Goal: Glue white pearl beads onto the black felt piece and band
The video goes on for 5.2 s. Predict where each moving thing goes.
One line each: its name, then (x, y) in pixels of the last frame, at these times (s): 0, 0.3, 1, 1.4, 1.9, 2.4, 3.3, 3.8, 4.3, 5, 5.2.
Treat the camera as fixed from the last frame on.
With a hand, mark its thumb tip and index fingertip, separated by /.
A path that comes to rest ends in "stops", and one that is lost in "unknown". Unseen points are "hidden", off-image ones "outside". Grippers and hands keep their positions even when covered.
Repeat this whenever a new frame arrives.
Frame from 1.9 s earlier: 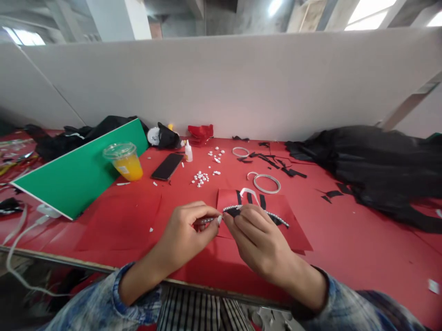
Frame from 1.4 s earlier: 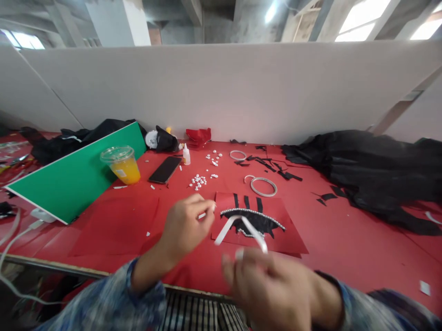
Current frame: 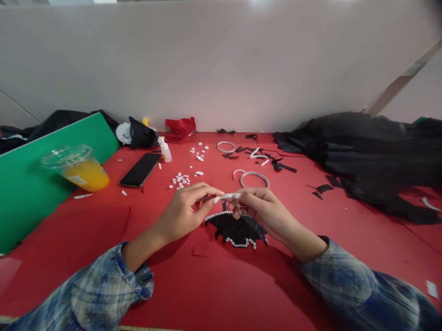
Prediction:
red paper sheet with beaded black felt piece: (238, 229) (238, 229) (238, 229) (238, 229) (238, 229) (233, 245) (226, 257) stops
white pearl bead strip: (221, 198) (217, 204) (224, 207) (222, 206) (217, 208) (200, 197) (212, 205) (213, 206) (214, 209) (211, 202) (210, 201)
left hand: (216, 198)/(224, 197) (221, 205)/(218, 197) (224, 207)/(228, 204) (225, 208)/(229, 201) (218, 199)/(220, 198) (205, 191)/(208, 185) (207, 204)/(221, 195) (212, 208)/(222, 191) (209, 210)/(221, 195) stops
right hand: (233, 196)/(228, 203) (228, 206)/(224, 216) (229, 201)/(222, 213) (227, 208)/(221, 212) (216, 220)/(213, 230) (250, 245)/(255, 237) (230, 235)/(227, 218) (231, 232)/(227, 217) (231, 231)/(226, 215) (229, 227)/(218, 211) (230, 225)/(216, 214)

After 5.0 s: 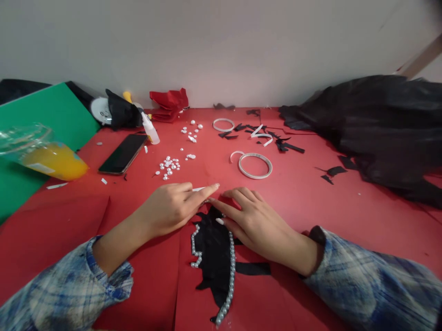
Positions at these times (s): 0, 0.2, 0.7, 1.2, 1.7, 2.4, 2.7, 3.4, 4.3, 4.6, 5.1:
red paper sheet with beaded black felt piece: (216, 257) (217, 257) (207, 253) (206, 251) (205, 250) (204, 252) (209, 252) (209, 250) (212, 250) (214, 251) (218, 249)
white pearl bead strip: (200, 190) (199, 190) (204, 190) (202, 190) (199, 186) (201, 187) (201, 186) (201, 193) (203, 197) (169, 171) (142, 190)
left hand: (199, 200)/(215, 185) (198, 199)/(215, 183) (198, 200)/(198, 201) (200, 208)/(194, 211) (193, 198)/(199, 194) (193, 199)/(196, 200) (191, 196)/(192, 200) (193, 197)/(197, 198) (199, 203)/(199, 202) (174, 163)/(177, 163) (148, 143)/(143, 143)
right hand: (222, 219)/(210, 200) (223, 217)/(208, 203) (214, 197)/(208, 196) (217, 196)/(216, 199) (210, 192)/(209, 193) (211, 194)/(209, 198) (210, 195)/(210, 195) (211, 195)/(212, 196) (210, 196)/(212, 198) (212, 200)/(213, 201) (240, 213)/(217, 200)

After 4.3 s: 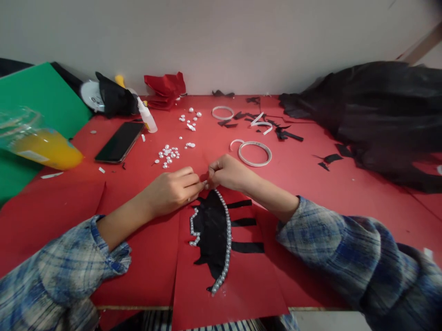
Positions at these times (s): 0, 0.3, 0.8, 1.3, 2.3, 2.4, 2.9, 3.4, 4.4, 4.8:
red paper sheet with beaded black felt piece: (214, 234) (215, 234) (220, 232) (207, 216) (208, 220) (208, 220) (208, 220) (208, 220) (217, 222) (214, 219)
white pearl bead strip: (204, 184) (170, 158) (142, 177) (192, 189) (213, 203) (213, 203) (217, 202) (204, 199) (212, 204) (222, 205)
left hand: (201, 190)/(200, 189) (175, 150)/(177, 150) (147, 128)/(141, 128) (198, 188)/(194, 180) (211, 203)/(209, 199) (212, 203)/(210, 199) (210, 203)/(219, 199) (216, 206)/(228, 201) (222, 208)/(229, 204) (216, 205)/(226, 195)
right hand: (211, 184)/(213, 184) (213, 186)/(214, 188) (241, 198)/(218, 186) (234, 196)/(226, 190) (217, 205)/(219, 213) (218, 205)/(220, 213) (226, 192)/(230, 213) (255, 185)/(250, 189) (250, 217)/(236, 212) (248, 218)/(236, 217)

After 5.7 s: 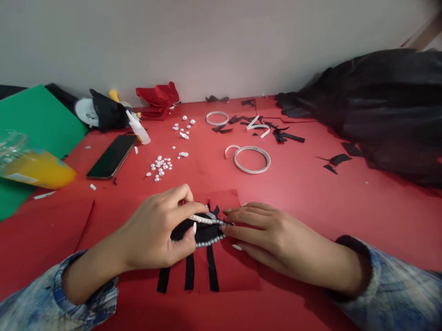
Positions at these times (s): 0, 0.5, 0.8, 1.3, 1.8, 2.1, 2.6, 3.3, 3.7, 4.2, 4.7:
red paper sheet with beaded black felt piece: (205, 234) (203, 235) (203, 237) (204, 235) (204, 245) (203, 237) (202, 233) (205, 234) (205, 235) (204, 232) (208, 232)
white pearl bead strip: (204, 220) (207, 223) (209, 222) (206, 220) (212, 229) (202, 224) (200, 213) (204, 212) (207, 215) (208, 215) (204, 213)
left hand: (194, 223)/(208, 210) (210, 226)/(201, 228) (206, 213)/(205, 224) (195, 210)/(196, 226) (210, 227)/(208, 228) (195, 222)/(215, 230) (208, 214)/(209, 214) (207, 215)/(208, 212) (208, 217)/(208, 211) (205, 211)/(209, 212) (203, 214)/(205, 214)
right hand: (238, 241)/(220, 234) (238, 243)/(220, 237) (238, 242)/(219, 236) (238, 242)/(220, 238) (237, 242)/(220, 238) (238, 242)/(220, 238) (240, 239)/(224, 223) (234, 241)/(216, 224) (231, 228)/(218, 227) (220, 213)/(216, 224) (221, 213)/(212, 202)

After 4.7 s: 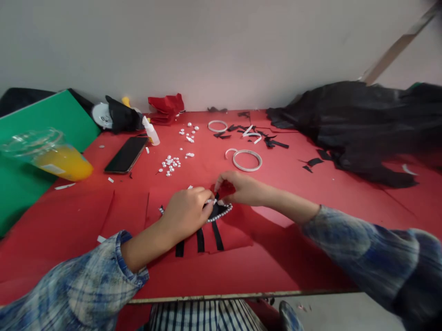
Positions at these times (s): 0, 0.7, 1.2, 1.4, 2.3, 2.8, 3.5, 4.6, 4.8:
red paper sheet with beaded black felt piece: (214, 215) (208, 215) (201, 211) (199, 209) (205, 249) (213, 236) stops
white pearl bead strip: (211, 200) (207, 199) (205, 191) (193, 186) (185, 190) (190, 194) (189, 196) (187, 200) (188, 200)
left hand: (210, 201)/(211, 202) (207, 199)/(208, 202) (201, 193)/(206, 195) (196, 187)/(198, 184) (183, 195)/(194, 188) (197, 203)/(203, 195) (201, 201)/(203, 199) (205, 202)/(200, 209) (207, 200)/(202, 209)

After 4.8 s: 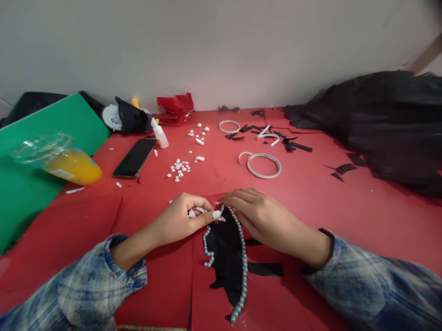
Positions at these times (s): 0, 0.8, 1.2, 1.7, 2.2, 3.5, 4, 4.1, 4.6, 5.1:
red paper sheet with beaded black felt piece: (229, 256) (224, 256) (221, 254) (213, 258) (207, 251) (208, 256) (209, 250) (210, 249) (209, 245) (207, 246)
white pearl bead strip: (198, 211) (199, 211) (200, 212) (201, 211) (203, 212) (197, 208) (192, 203) (193, 202) (199, 209) (175, 180)
left hand: (220, 213)/(214, 221) (216, 212)/(209, 219) (209, 213)/(203, 219) (205, 211)/(200, 216) (199, 210)/(204, 213) (193, 206)/(195, 207) (192, 204)/(197, 198) (193, 205)/(198, 205) (185, 206)/(193, 207) (172, 182)/(181, 182)
right hand: (233, 211)/(220, 211) (234, 214)/(219, 215) (242, 217)/(215, 219) (242, 222)/(212, 221) (239, 222)/(211, 218) (224, 213)/(211, 209) (204, 208)/(206, 205) (206, 209)/(206, 207) (208, 202)/(205, 210) (205, 208)/(206, 210)

